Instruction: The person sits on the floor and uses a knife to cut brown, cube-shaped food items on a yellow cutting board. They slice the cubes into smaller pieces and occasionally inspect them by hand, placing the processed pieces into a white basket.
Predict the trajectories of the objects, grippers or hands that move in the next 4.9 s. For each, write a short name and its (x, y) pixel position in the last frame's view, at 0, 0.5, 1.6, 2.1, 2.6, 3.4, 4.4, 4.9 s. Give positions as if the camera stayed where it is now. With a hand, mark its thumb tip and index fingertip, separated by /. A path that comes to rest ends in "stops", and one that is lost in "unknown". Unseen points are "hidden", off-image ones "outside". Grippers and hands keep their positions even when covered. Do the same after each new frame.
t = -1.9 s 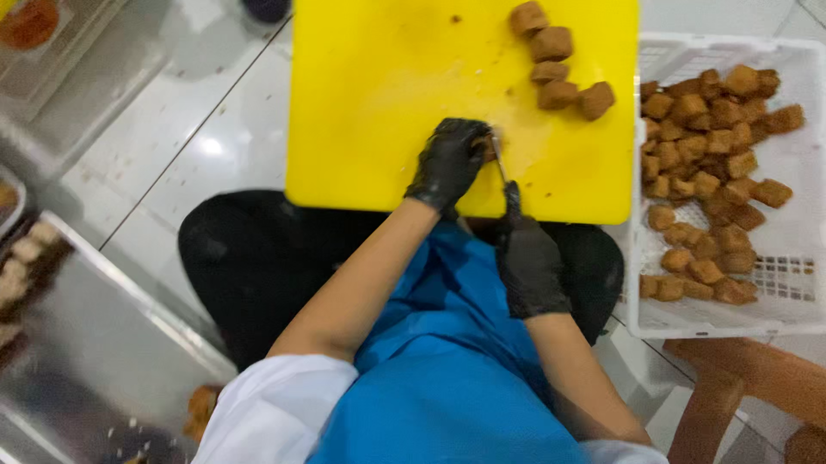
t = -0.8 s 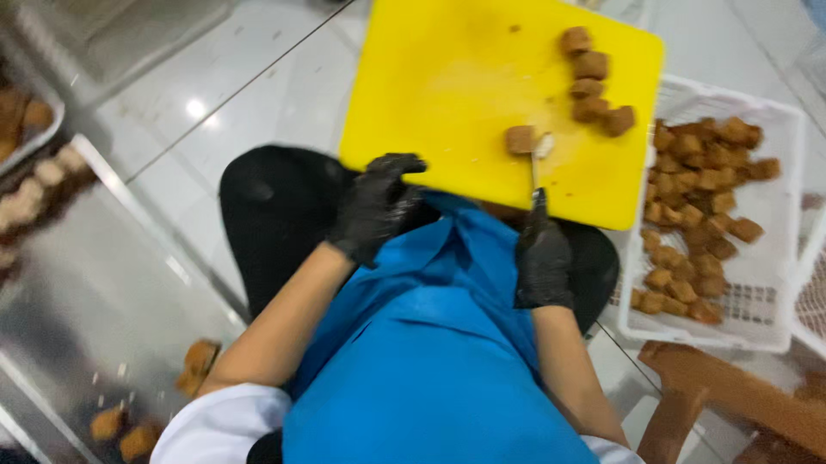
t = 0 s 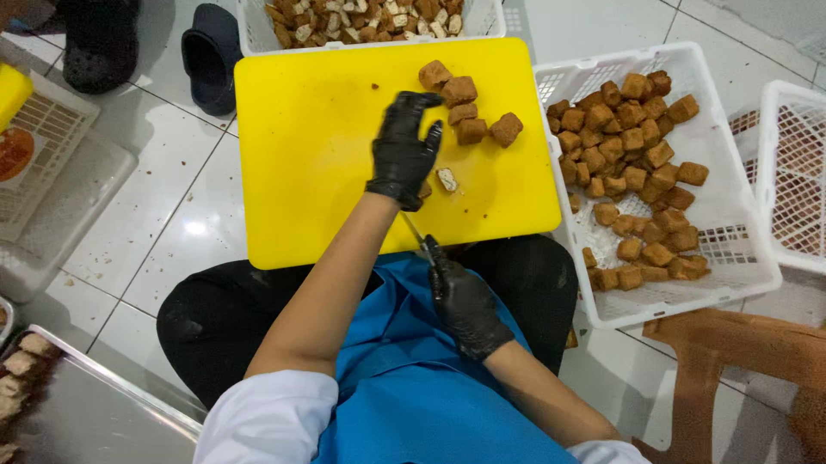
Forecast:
steel knife: (417, 235) (427, 223) (408, 210) (399, 212) (404, 219) (420, 240) (447, 200) (424, 201)
fried tofu cube: (423, 189) (423, 189) (423, 189) (423, 189) (423, 189) (443, 184) (358, 149) (358, 149)
fried tofu cube: (462, 113) (462, 113) (462, 113) (462, 113) (462, 113) (462, 113) (420, 184) (412, 186)
fried tofu cube: (471, 130) (471, 130) (386, 199) (381, 204) (385, 200) hidden (302, 153) (302, 153)
left hand: (433, 130)/(435, 107) (402, 154)/(406, 146) (385, 209)/(382, 189) (384, 209)/(384, 191) (382, 202)/(382, 187) (449, 202)/(442, 168) (412, 209)/(410, 170) (408, 199)/(409, 182)
right hand: (434, 269)/(428, 237) (430, 258)/(432, 232) (424, 263)/(424, 221) (418, 267)/(410, 219) (415, 265)/(413, 227) (419, 275)/(421, 238) (454, 254)/(460, 214) (437, 260)/(437, 215)

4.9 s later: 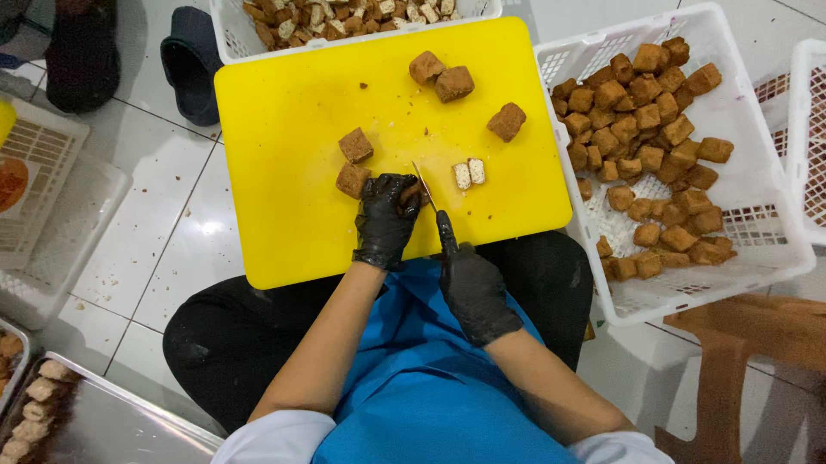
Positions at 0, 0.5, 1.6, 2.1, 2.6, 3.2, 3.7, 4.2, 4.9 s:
steel knife: (431, 200) (442, 223) (454, 229) (451, 209) (444, 207) (447, 219) (446, 221) (452, 215) (444, 208)
fried tofu cube: (355, 144) (355, 144) (355, 144) (355, 144) (355, 144) (355, 144) (366, 96) (379, 85) (379, 85)
fried tofu cube: (426, 67) (426, 67) (426, 67) (426, 67) (426, 67) (426, 67) (428, 82) (420, 182) (414, 188)
fried tofu cube: (453, 84) (453, 84) (452, 107) (426, 192) (426, 195) (426, 198) hidden hidden hidden
fried tofu cube: (413, 193) (389, 197) hidden (319, 201) stops
left hand: (414, 198)/(414, 180) (399, 191)/(394, 180) (452, 110)/(460, 93) (428, 201)/(426, 176) (429, 197)/(428, 187) (426, 200)/(425, 190) (426, 112)/(418, 65) (417, 194)/(415, 174) (416, 190)/(418, 178)
right hand: (448, 260)/(446, 215) (461, 293)/(457, 242) (462, 265)/(471, 267) (459, 255)/(471, 258) (446, 248)/(459, 243) (459, 259)/(465, 254) (458, 259)/(467, 251) (458, 256)/(471, 257) (454, 249)/(465, 244)

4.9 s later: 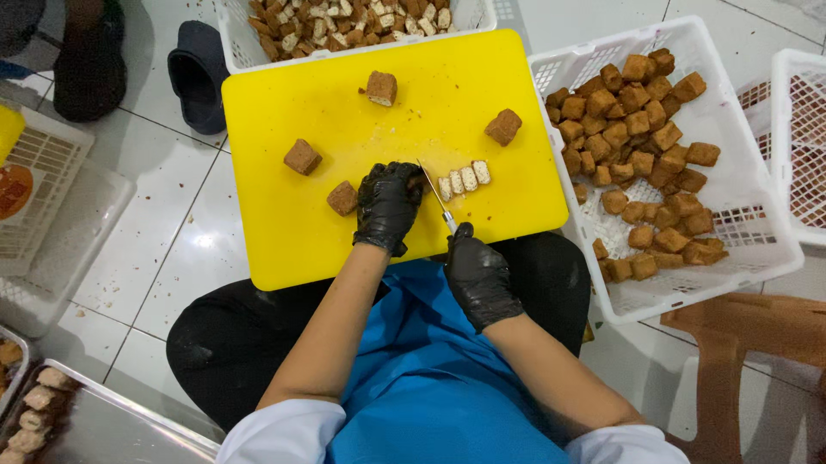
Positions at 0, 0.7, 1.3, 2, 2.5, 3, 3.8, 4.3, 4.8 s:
steel knife: (443, 206) (450, 222) (447, 219) (444, 218) (449, 228) (496, 131) (498, 152) stops
fried tofu cube: (414, 184) (396, 182) (376, 179) stops
fried tofu cube: (503, 126) (503, 126) (425, 199) (421, 203) (405, 201) (376, 223) (370, 227) (365, 212) (406, 176)
bunch of white tofu slices: (463, 179) (463, 179) (463, 179) (463, 179) (463, 179) (463, 179) (532, 125) hidden hidden
left hand: (416, 188)/(418, 176) (410, 153)/(405, 137) (421, 209)/(424, 185) (422, 208)/(420, 190) (408, 197)/(403, 184) (380, 223)/(376, 206) (372, 225)/(365, 210) (363, 209)/(359, 195) (378, 165)/(399, 160)
right hand: (454, 244)/(464, 240) (463, 260)/(471, 255) (459, 258)/(465, 246) (459, 259)/(468, 255) (460, 266)/(467, 257) (498, 170)/(517, 160) (516, 121)/(516, 114) (386, 139)/(386, 110) (408, 204)/(413, 172)

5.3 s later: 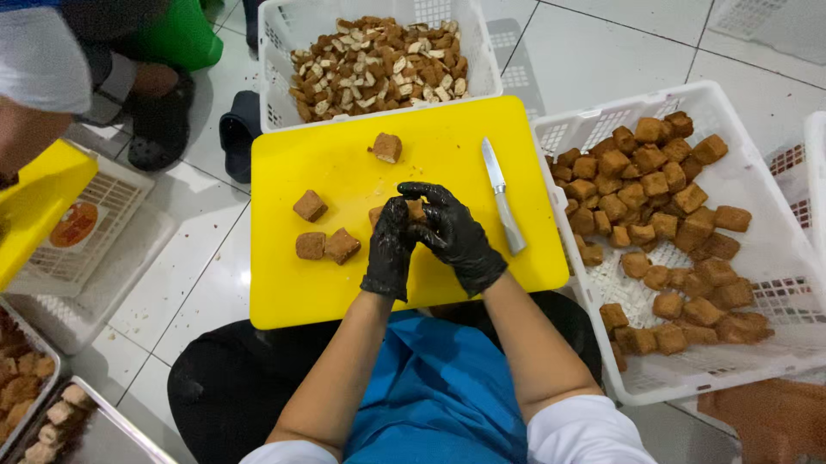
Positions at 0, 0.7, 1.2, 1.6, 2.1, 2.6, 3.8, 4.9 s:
fried tofu cube: (341, 245) (349, 243) (381, 241) (392, 233) (416, 222) hidden (417, 245) (417, 245)
fried tofu cube: (310, 245) (310, 245) (310, 245) (310, 245) (310, 245) (364, 242) (440, 224) hidden
fried tofu cube: (308, 205) (308, 205) (308, 205) (308, 205) (308, 205) (308, 205) (308, 205) (394, 228)
fried tofu cube: (414, 210) (442, 204) (429, 188) stops
left hand: (394, 207)/(409, 200) (359, 257)/(337, 224) (360, 232)/(373, 217) (371, 221)/(389, 212) (359, 229)/(346, 212) (351, 226)/(376, 231) (333, 208)/(309, 187) (373, 233)/(394, 219)
right hand: (406, 238)/(403, 215) (438, 216)/(444, 200) (388, 267)/(386, 228) (389, 253)/(390, 228) (409, 239)/(412, 222) (380, 267)/(372, 236) (431, 237)/(441, 222) (388, 250)/(392, 230)

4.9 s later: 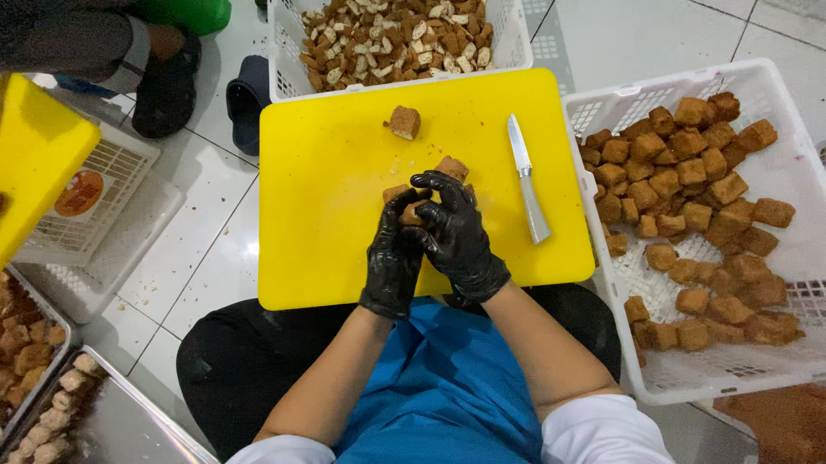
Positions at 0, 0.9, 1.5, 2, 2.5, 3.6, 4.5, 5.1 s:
fried tofu cube: (404, 122) (404, 122) (404, 122) (404, 122) (404, 122) (419, 216) (424, 219) (434, 228)
fried tofu cube: (395, 195) (395, 195) (408, 227) (418, 213) (427, 218) hidden hidden (480, 219)
fried tofu cube: (414, 211) (511, 177) (501, 164) stops
left hand: (390, 214)/(412, 199) (396, 196)/(389, 166) (405, 214)/(414, 202) (393, 209)/(412, 197) (402, 198)/(437, 208) (402, 195)/(424, 200) (409, 206)/(425, 196) (454, 250)/(425, 173)
right hand: (406, 233)/(411, 213) (489, 189)/(503, 175) (410, 239)/(418, 214) (407, 236)/(417, 209) (429, 232)/(426, 214) (417, 236)/(419, 210) (421, 239)/(425, 215) (479, 180)/(500, 134)

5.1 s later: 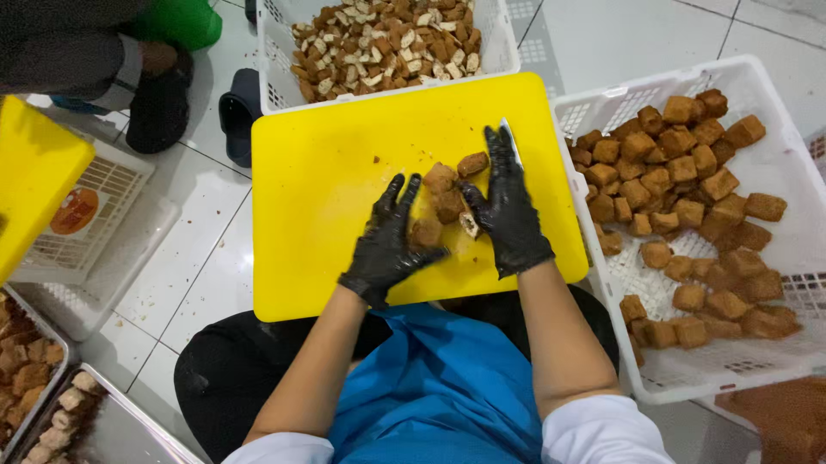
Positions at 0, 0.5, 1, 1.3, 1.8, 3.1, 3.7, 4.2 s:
fried tofu cube: (425, 233) (424, 234) (423, 234) (423, 237) (443, 228) hidden hidden hidden
fried tofu cube: (470, 223) (458, 230) (447, 237) (446, 240) hidden hidden hidden hidden
fried tofu cube: (472, 164) (457, 172) (444, 178) (439, 180) hidden hidden hidden hidden
fried tofu cube: (439, 178) (443, 189) (417, 182) (417, 184) hidden hidden hidden hidden
left hand: (445, 255)/(414, 179) (464, 238)/(455, 181) (448, 254)/(419, 184) (449, 257)/(414, 189) (461, 249)/(455, 175) (128, 422)/(138, 432) (185, 309)/(180, 314) (341, 212)/(297, 194)
right hand: (468, 185)/(487, 140) (465, 191)/(464, 174) (432, 214)/(440, 202) (437, 217)/(437, 200) (450, 209)/(452, 189) (478, 192)/(485, 190) (472, 194)/(480, 191) (474, 181)/(474, 176)

